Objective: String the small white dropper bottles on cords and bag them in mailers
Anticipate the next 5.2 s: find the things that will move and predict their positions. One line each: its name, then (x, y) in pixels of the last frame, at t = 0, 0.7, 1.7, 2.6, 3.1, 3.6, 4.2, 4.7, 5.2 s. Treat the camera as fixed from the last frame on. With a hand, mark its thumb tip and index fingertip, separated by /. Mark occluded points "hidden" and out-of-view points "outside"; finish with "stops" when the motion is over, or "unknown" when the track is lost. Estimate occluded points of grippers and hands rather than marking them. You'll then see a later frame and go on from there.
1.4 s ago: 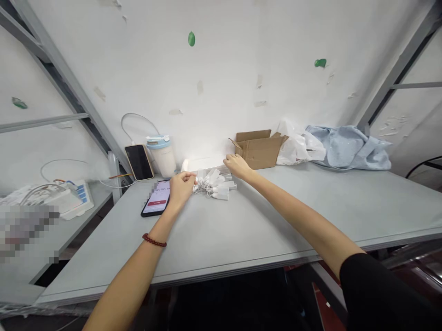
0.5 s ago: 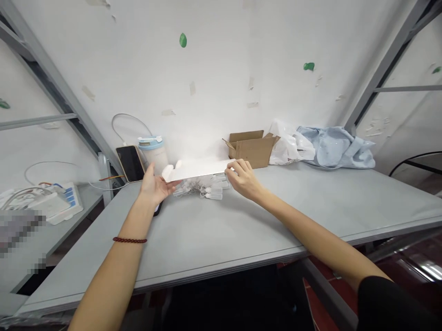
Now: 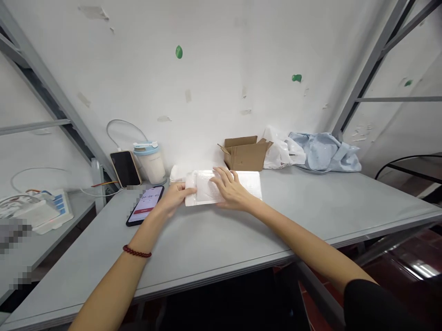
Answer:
white padded mailer: (224, 187) (244, 179) (247, 184) (253, 188) stops
left hand: (199, 189)/(198, 192) (193, 180)/(193, 186) (196, 185)/(196, 187) (193, 183)/(194, 181) (194, 190)/(193, 197) (188, 177)/(188, 179) (210, 193)/(211, 191) unknown
right hand: (217, 202)/(211, 182) (227, 182)/(226, 171) (227, 187)/(224, 175) (225, 188)/(223, 177) (226, 189)/(222, 176) (225, 192)/(221, 178) (222, 199)/(215, 186) (225, 193)/(219, 180) (224, 193)/(218, 180)

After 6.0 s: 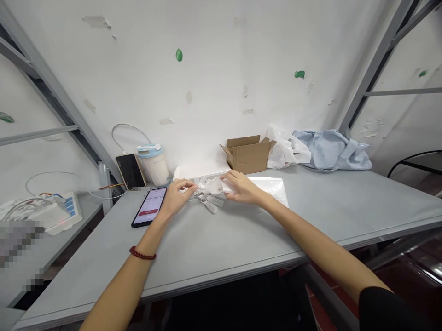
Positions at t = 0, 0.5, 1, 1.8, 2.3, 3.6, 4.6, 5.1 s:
white padded mailer: (254, 190) (252, 187) (237, 183) (238, 217) (238, 213) (232, 195) (234, 195) (234, 200)
small white dropper bottle: hidden hidden (189, 190) (216, 216) (207, 206) (217, 188) hidden hidden
left hand: (197, 186)/(197, 191) (186, 177)/(186, 180) (189, 179)/(186, 183) (221, 195)/(217, 202) (209, 189)/(208, 196) (208, 190)/(208, 190) (222, 204)/(225, 210) (222, 212)/(222, 204)
right hand: (225, 194)/(220, 181) (227, 192)/(220, 179) (239, 193)/(236, 176) (236, 192)/(228, 184) (240, 223)/(247, 218) (235, 186)/(244, 188) (229, 197)/(237, 201) (228, 205)/(237, 205)

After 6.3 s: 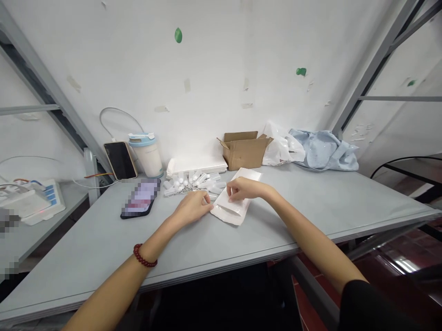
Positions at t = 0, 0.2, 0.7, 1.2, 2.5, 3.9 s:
white padded mailer: (237, 196) (238, 196) (241, 192) (243, 191) (245, 174) (258, 171)
left hand: (215, 206)/(209, 208) (218, 208)/(208, 219) (227, 213)/(228, 215) (224, 215)/(234, 212) (234, 182)/(236, 185) (233, 176)/(230, 175)
right hand: (229, 202)/(231, 198) (229, 206)/(230, 202) (231, 204)/(233, 202) (232, 199)/(235, 201) (242, 158)/(242, 165) (236, 170)/(231, 166)

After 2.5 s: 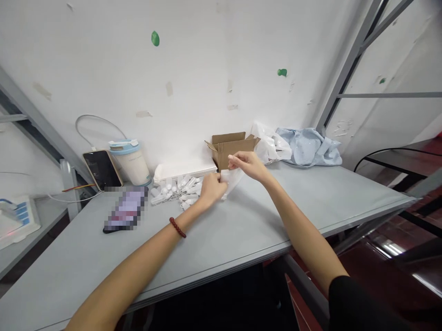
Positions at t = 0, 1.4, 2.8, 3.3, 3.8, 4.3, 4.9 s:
white padded mailer: (233, 177) (256, 170) (255, 174) (253, 175) (245, 176) (239, 179) (245, 175)
white padded mailer: (184, 168) (184, 168) (186, 169) (184, 163) (173, 170) (179, 173) (205, 186)
left hand: (223, 185)/(225, 188) (224, 179)/(220, 178) (195, 171)/(198, 172) (194, 166)/(197, 168) (182, 175)/(185, 177) (188, 180)/(193, 180) (216, 199)/(219, 200)
right hand: (228, 161)/(230, 168) (226, 173)/(221, 169) (221, 190)/(215, 183) (219, 194)/(213, 180) (233, 192)/(229, 173) (227, 191)/(226, 174) (218, 194)/(213, 176)

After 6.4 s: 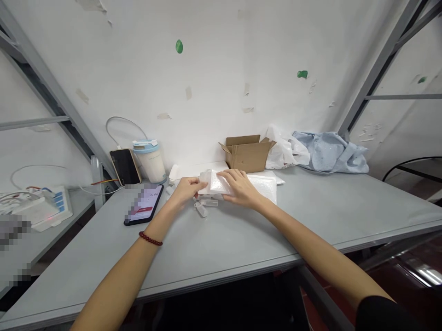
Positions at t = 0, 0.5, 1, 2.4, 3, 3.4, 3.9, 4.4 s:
white padded mailer: (240, 187) (250, 184) (247, 188) (248, 190) (247, 191) (247, 192) (246, 196) (246, 197)
small white dropper bottle: hidden (212, 200) (205, 180) hidden hidden hidden hidden hidden
small white dropper bottle: hidden hidden hidden (193, 172) (205, 179) (204, 181) (206, 181) hidden
left hand: (208, 183)/(204, 190) (210, 204)/(215, 199) (203, 174)/(199, 174) (200, 172)/(199, 176) (203, 175)/(200, 176) (200, 175)/(196, 176) (201, 177)/(202, 178) (196, 170)/(206, 179)
right hand: (223, 195)/(216, 175) (233, 186)/(228, 171) (227, 190)/(222, 178) (227, 187)/(223, 176) (223, 191)/(218, 181) (223, 190)/(218, 178) (221, 192)/(217, 181) (223, 189)/(219, 179)

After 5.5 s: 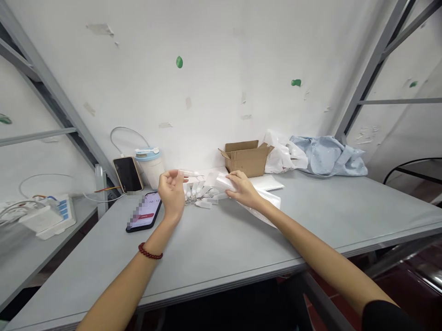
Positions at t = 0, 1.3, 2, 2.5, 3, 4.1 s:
white padded mailer: (249, 196) (247, 201) (242, 197) (239, 188) (242, 188) (246, 171)
left hand: (183, 172)/(178, 173) (211, 183)/(219, 207) (207, 180)/(221, 197) (205, 179)/(208, 176) (216, 192)/(218, 178) (235, 179)/(233, 183)
right hand: (227, 190)/(223, 179) (222, 203)/(215, 195) (220, 200)/(215, 182) (227, 188)/(217, 181) (228, 188)/(220, 185) (245, 173)/(241, 168)

